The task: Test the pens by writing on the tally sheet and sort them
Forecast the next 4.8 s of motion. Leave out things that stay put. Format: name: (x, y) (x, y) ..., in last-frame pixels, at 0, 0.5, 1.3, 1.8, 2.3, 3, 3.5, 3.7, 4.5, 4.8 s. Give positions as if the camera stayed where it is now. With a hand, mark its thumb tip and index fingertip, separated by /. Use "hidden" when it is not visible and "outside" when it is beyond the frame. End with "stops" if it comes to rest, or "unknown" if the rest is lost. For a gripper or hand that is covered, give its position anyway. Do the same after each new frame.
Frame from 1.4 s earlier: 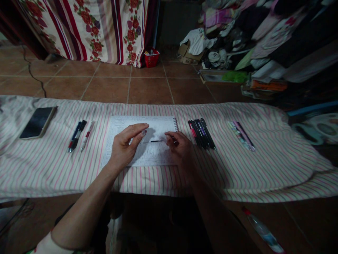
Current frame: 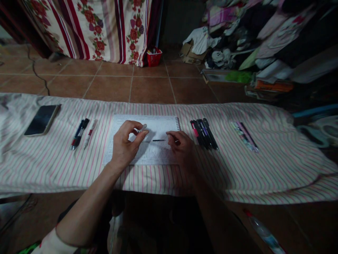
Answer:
clear pen barrel with black end: (142, 129) (133, 130) (138, 133) (139, 134) (131, 135) (128, 136) stops
thin ink refill: (153, 140) (153, 140) (153, 140) (153, 140) (153, 140) (150, 141) (153, 140) (153, 139) (155, 132) (158, 136)
left hand: (147, 130)/(143, 130) (138, 131)/(132, 132) (138, 136)/(138, 134) (137, 136)/(137, 134) (130, 142)/(132, 136) (137, 135)/(142, 132) (149, 142)/(152, 140) (150, 141)/(152, 141) (148, 138)/(152, 136) (154, 141)/(157, 139)
right hand: (170, 135)/(165, 135) (179, 132)/(176, 130) (179, 133)/(175, 131) (173, 136)/(170, 134) (159, 140)/(156, 136) (158, 141)/(156, 140) (159, 140)/(157, 140) (159, 139)/(158, 139) (160, 133)/(158, 138) (164, 132)/(162, 135)

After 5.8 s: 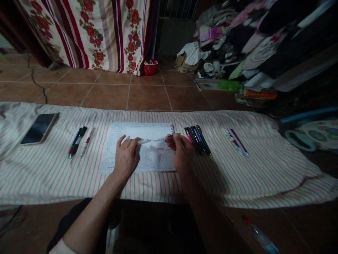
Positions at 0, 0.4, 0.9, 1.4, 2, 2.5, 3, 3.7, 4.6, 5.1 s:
thin ink refill: (161, 140) (160, 140) (159, 141) (157, 141) (154, 142) (151, 143) (151, 142) stops
black pen grip section: hidden hidden hidden hidden hidden hidden hidden (170, 141) (168, 137) (162, 138)
left hand: (136, 146)/(142, 141) (137, 147)/(143, 143) (140, 147)/(145, 143) (142, 147)/(146, 142) stops
right hand: (174, 133)/(171, 136) (174, 133)/(171, 136) (174, 133)/(171, 136) (168, 136)/(164, 138) (162, 138)/(159, 138) (157, 141)/(154, 138) (160, 139)/(158, 137) (175, 138)/(172, 135) (171, 139)/(168, 135) (164, 140)/(163, 135)

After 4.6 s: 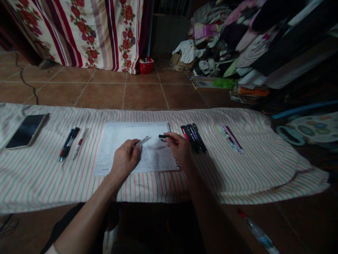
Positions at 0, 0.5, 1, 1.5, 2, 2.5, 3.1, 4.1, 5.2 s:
clear pen barrel with black end: (138, 143) (140, 143) (140, 144) (145, 146) stops
black pen grip section: (164, 136) (158, 137) (161, 137) (161, 137) (158, 139) (158, 138) (169, 133) (160, 138) (152, 142)
left hand: (138, 147)/(140, 142) (139, 147)/(140, 143) (140, 148)/(142, 144) (143, 150)/(145, 146) stops
right hand: (167, 138)/(164, 134) (160, 140)/(159, 135) (165, 136)/(162, 131) (163, 136)/(162, 130) (161, 137)/(159, 132) (161, 137)/(159, 132) (172, 132)/(171, 128) (162, 136)/(160, 132) (154, 142)/(154, 137)

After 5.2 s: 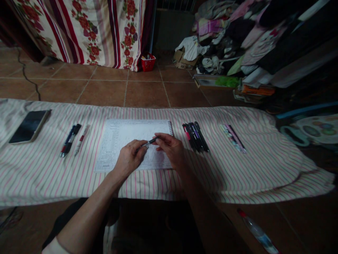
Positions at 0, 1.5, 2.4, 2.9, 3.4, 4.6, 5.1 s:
clear pen barrel with black end: (145, 145) (151, 144) (153, 145) stops
black pen grip section: (154, 140) (159, 137) (161, 137) (162, 137) (164, 138) (163, 139) (161, 139)
left hand: (146, 148)/(148, 144) (150, 148)/(152, 143) (153, 148)/(155, 148) (157, 149)/(157, 156) (156, 150)/(157, 155) (151, 150)/(154, 149) (157, 149)/(157, 155)
right hand: (156, 139)/(155, 134) (158, 136)/(158, 138) (157, 137)/(156, 136) (161, 139)/(159, 135) (157, 138)/(160, 140) (160, 137)/(159, 138) (161, 139)/(158, 136)

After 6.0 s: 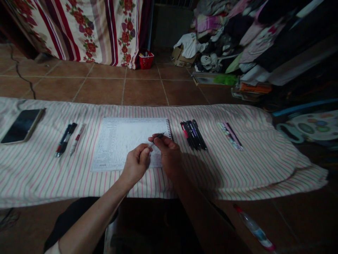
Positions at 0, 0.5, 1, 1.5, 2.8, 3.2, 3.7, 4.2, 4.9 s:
black pen grip section: (158, 137) (158, 136) (155, 136) (156, 137) (172, 129) (173, 132) (169, 135) (165, 137) (164, 136)
right hand: (154, 138)/(153, 136) (154, 137)/(152, 136) (154, 139)/(149, 137) (155, 138)/(153, 135) (172, 129)/(169, 127) (176, 132)/(176, 132) (172, 132)/(169, 131) (168, 135)/(166, 132) (166, 136)/(165, 131)

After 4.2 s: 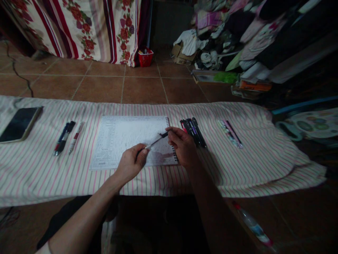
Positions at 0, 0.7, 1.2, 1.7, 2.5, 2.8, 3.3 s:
black pen grip section: (165, 135) (164, 134) (163, 133) (165, 133) (158, 136) stops
left hand: (147, 150)/(149, 155) (147, 150)/(149, 153) (146, 150)/(147, 148) (145, 149)/(147, 146) stops
right hand: (168, 132)/(166, 130) (166, 134)/(165, 129) (165, 135)/(165, 129) (166, 134)/(168, 128) (160, 137)/(160, 131) (157, 138)/(158, 130) (155, 138)/(155, 135)

